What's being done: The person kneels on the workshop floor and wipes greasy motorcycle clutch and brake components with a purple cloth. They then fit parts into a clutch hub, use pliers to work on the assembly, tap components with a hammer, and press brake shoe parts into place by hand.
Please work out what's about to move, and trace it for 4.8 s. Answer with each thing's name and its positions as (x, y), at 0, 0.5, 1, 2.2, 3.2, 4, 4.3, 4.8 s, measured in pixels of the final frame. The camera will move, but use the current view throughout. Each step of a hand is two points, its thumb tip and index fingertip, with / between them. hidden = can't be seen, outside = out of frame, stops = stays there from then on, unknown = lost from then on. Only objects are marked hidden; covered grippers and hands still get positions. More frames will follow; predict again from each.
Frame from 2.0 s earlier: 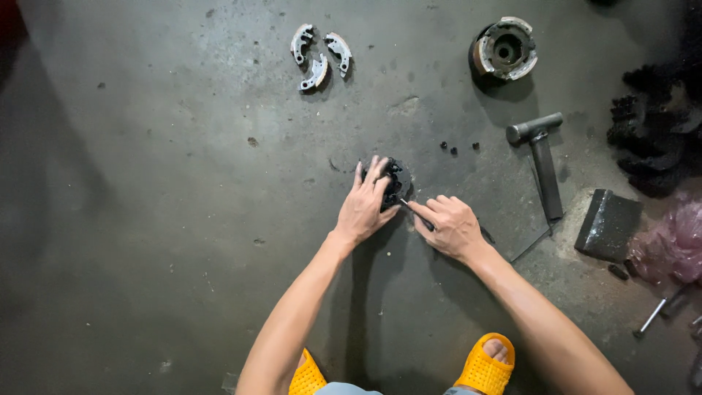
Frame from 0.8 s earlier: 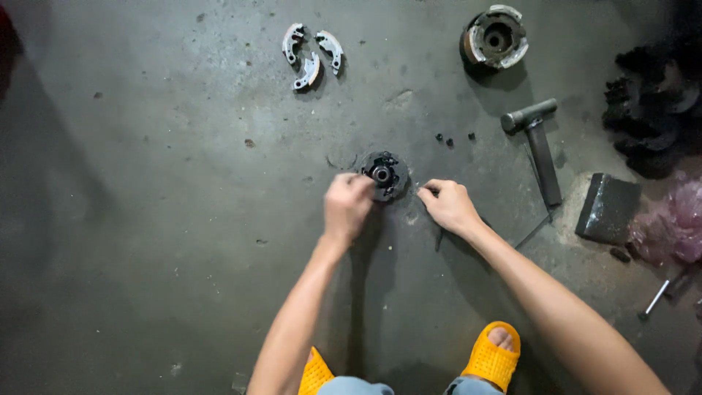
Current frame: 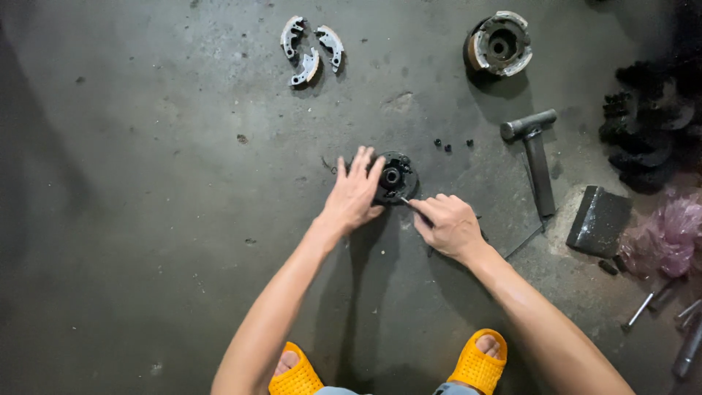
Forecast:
black round clutch hub plate: (392, 178) (392, 178) (392, 178) (390, 178) (379, 176) (381, 172) (374, 173) (371, 178)
dark metal retaining ring plate: (394, 179) (393, 180) (393, 178) (391, 179) (380, 176) (382, 173) (375, 174) (374, 179)
screwdriver with dark pistol grip: (420, 213) (439, 206) (425, 218) (446, 195) (427, 200) (451, 193) (475, 200) (473, 206)
metal hammer: (535, 156) (535, 156) (535, 156) (535, 156) (535, 156) (535, 156) (535, 156) (518, 161)
left hand: (377, 212)/(378, 159) (399, 208)/(391, 195) (396, 205)/(391, 195) (381, 184)/(361, 153) (389, 206)/(384, 187) (387, 198)/(388, 190) (370, 198)/(370, 192) (389, 203)/(355, 153)
right hand: (416, 215)/(414, 204) (425, 220)/(408, 204) (412, 204)/(409, 205) (430, 190)/(437, 190) (407, 216)/(401, 198) (441, 191)/(442, 188) (462, 194)/(478, 176) (509, 173)/(528, 159)

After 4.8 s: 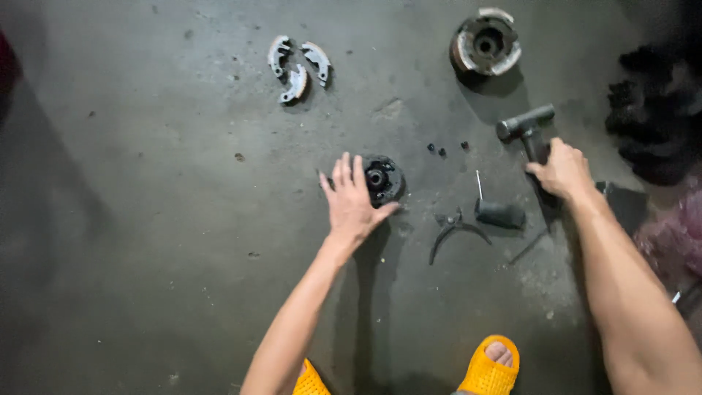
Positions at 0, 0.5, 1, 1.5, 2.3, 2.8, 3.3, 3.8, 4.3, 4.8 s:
black round clutch hub plate: (377, 180) (378, 180) (380, 191) (370, 188) (370, 188) (370, 188) (370, 188) (366, 186) (373, 192) (370, 207)
dark metal retaining ring plate: (380, 181) (378, 181) (380, 194) (370, 189) (370, 189) (370, 189) (370, 189) (368, 187) (374, 189) (360, 194)
metal hammer: (534, 151) (416, 203) (405, 216) (533, 145) (512, 145) (512, 145) (512, 145) (524, 136) (423, 212) (458, 191)
left hand: (397, 204)/(358, 157) (398, 205)/(359, 154) (398, 213)/(362, 162) (354, 205)/(325, 177) (339, 179)/(336, 178) (337, 185)/(334, 184) (303, 181)/(304, 176) (383, 214)/(339, 171) (393, 209)/(354, 166) (374, 218)/(335, 172)
right hand: (529, 166)/(549, 149) (417, 220)/(417, 189) (404, 221)/(404, 190) (521, 150)/(536, 129) (377, 203)/(388, 207) (400, 181)/(396, 173) (326, 184)/(320, 179) (508, 157)/(540, 140) (423, 229)/(425, 192) (446, 210)/(459, 176)

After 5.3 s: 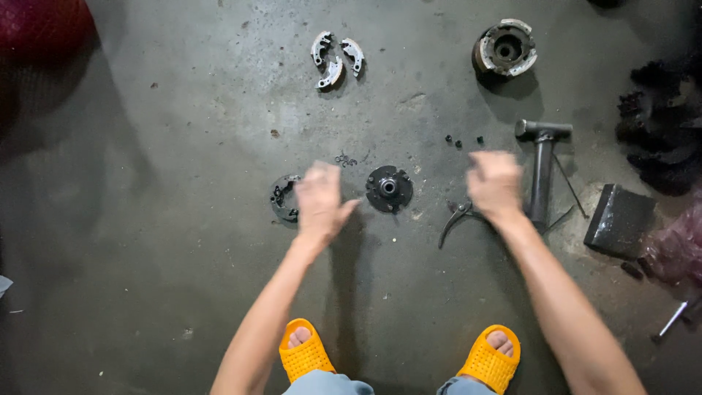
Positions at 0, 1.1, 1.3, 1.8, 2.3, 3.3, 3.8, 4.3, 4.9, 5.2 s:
black round clutch hub plate: (388, 189) (381, 186) (379, 185) (379, 186) (368, 178) (369, 180) (376, 181) (362, 182) (353, 181) (359, 181)
curved silver clutch shoe: (332, 75) (332, 75) (332, 75) (332, 75) (332, 75) (422, 184) (390, 206) hidden hidden hidden
curved silver clutch shoe: (354, 54) (354, 54) (354, 54) (354, 54) (354, 54) (354, 54) (354, 54) (354, 54) (367, 91) (379, 111)
left hand: (356, 204)/(332, 167) (378, 200)/(384, 181) (377, 197)/(379, 184) (379, 198)/(385, 182) (374, 196)/(375, 183) (378, 194)/(376, 180) (379, 194)/(377, 178) (370, 204)/(368, 187) (365, 210)/(365, 187) (365, 201)/(366, 190)
right hand: (475, 172)/(474, 155) (398, 211)/(402, 195) (391, 209)/(392, 202) (397, 205)/(400, 192) (386, 198)/(392, 191) (412, 194)/(417, 174) (385, 217)/(389, 197) (392, 110)/(389, 92) (374, 106)/(383, 85) (385, 128)/(389, 106)

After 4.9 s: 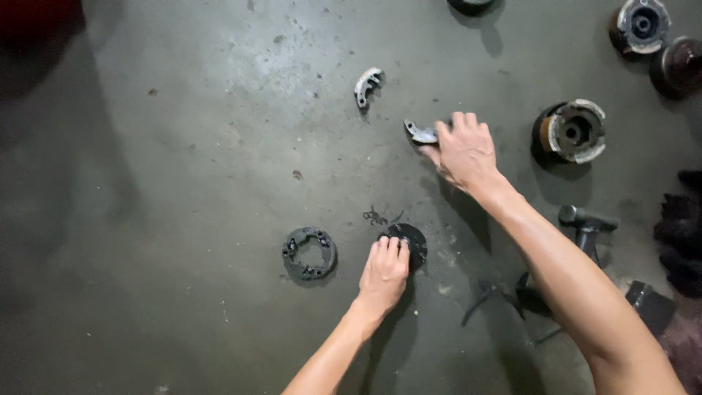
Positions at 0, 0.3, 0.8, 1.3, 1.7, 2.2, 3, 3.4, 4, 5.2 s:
curved silver clutch shoe: hidden hidden hidden hidden (366, 270) (368, 263) (375, 218) (373, 218) (372, 221) hidden
curved silver clutch shoe: (421, 134) (425, 154) (435, 267) (428, 268) (429, 263) (432, 266) hidden hidden hidden (415, 275)
curved silver clutch shoe: (366, 86) (366, 86) (366, 86) (366, 86) (370, 68) (481, 197) (434, 258) (436, 259) (428, 242) (420, 222)
left hand: (398, 264)/(402, 240) (397, 251)/(399, 239) (405, 244)/(402, 233) (399, 249)/(401, 240) (403, 254)/(404, 237) (407, 249)/(407, 234) (396, 254)/(399, 245) (394, 255)/(397, 247) (393, 254)/(397, 248) (413, 242)/(399, 204)
right hand: (425, 151)/(440, 130) (426, 172)/(436, 149) (435, 280)/(433, 245) (427, 257)/(432, 227) (381, 92)/(350, 70) (471, 194)/(470, 186) (426, 264)/(429, 241) (439, 261)/(446, 226) (435, 234)/(417, 211) (431, 265)/(447, 242)

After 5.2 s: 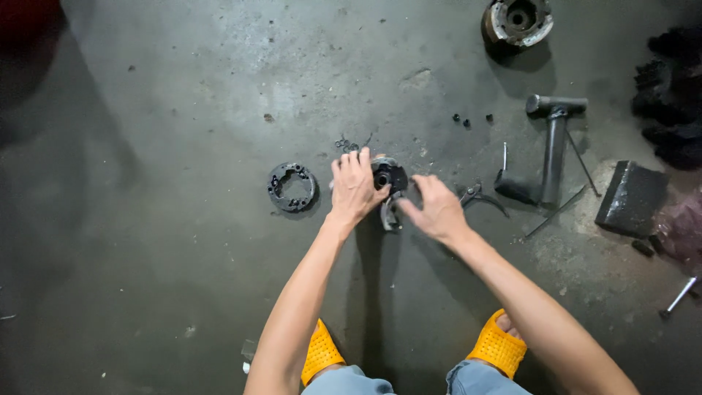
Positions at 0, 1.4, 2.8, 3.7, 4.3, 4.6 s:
black round clutch hub plate: (384, 179) (389, 179) (394, 183) (396, 185) (397, 183) (395, 189)
curved silver clutch shoe: hidden (369, 170) (382, 166) (383, 168) (380, 172) (386, 171)
curved silver clutch shoe: (389, 215) (384, 201) (396, 203) (398, 205) (391, 203) (395, 210)
curved silver clutch shoe: (383, 161) (408, 173) (416, 177) stops
left hand: (386, 186)/(365, 149) (384, 207)/(349, 163) (396, 212)/(377, 168) (401, 215)/(380, 171) (365, 200)/(353, 174) (401, 222)/(378, 169)
right hand: (402, 201)/(415, 176) (423, 184)/(417, 157) (429, 179)/(427, 169) (427, 177)/(419, 167) (440, 173)/(435, 163) (410, 177)/(427, 163)

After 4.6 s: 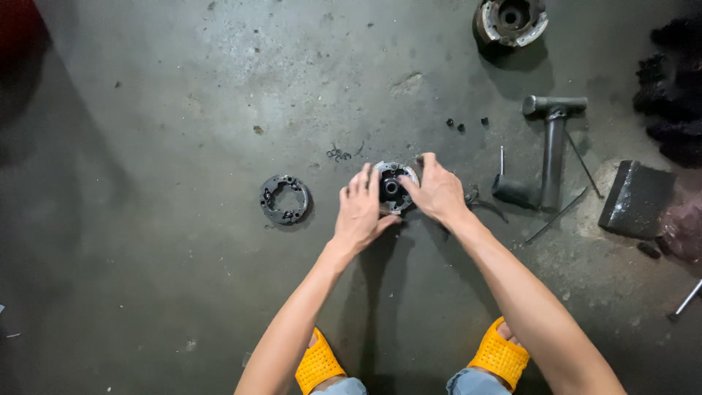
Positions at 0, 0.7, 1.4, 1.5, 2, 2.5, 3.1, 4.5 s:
black round clutch hub plate: (392, 188) (392, 185) (385, 178) (382, 180) (378, 180) (373, 180) (378, 180) (380, 171)
curved silver clutch shoe: (381, 169) (387, 166) hidden hidden hidden hidden hidden (364, 156)
curved silver clutch shoe: (393, 208) (396, 209) (396, 205) (398, 205) (398, 200) (401, 190) (391, 172) (397, 161)
curved silver clutch shoe: (410, 177) (411, 190) (452, 157) (452, 157) (452, 157) (452, 157) (452, 157) (386, 191)
left hand: (399, 221)/(373, 168) (397, 216)/(376, 168) (375, 205)/(372, 175) (381, 213)/(370, 179) (371, 209)/(377, 175) (377, 188)/(351, 160) (379, 190)/(360, 161) (387, 200)/(355, 156)
right hand: (406, 174)/(424, 159) (412, 204)/(411, 191) (398, 214)/(406, 194) (398, 218)/(406, 197) (396, 210)/(395, 189) (398, 199)/(395, 177) (412, 178)/(403, 144) (427, 170)/(427, 143)

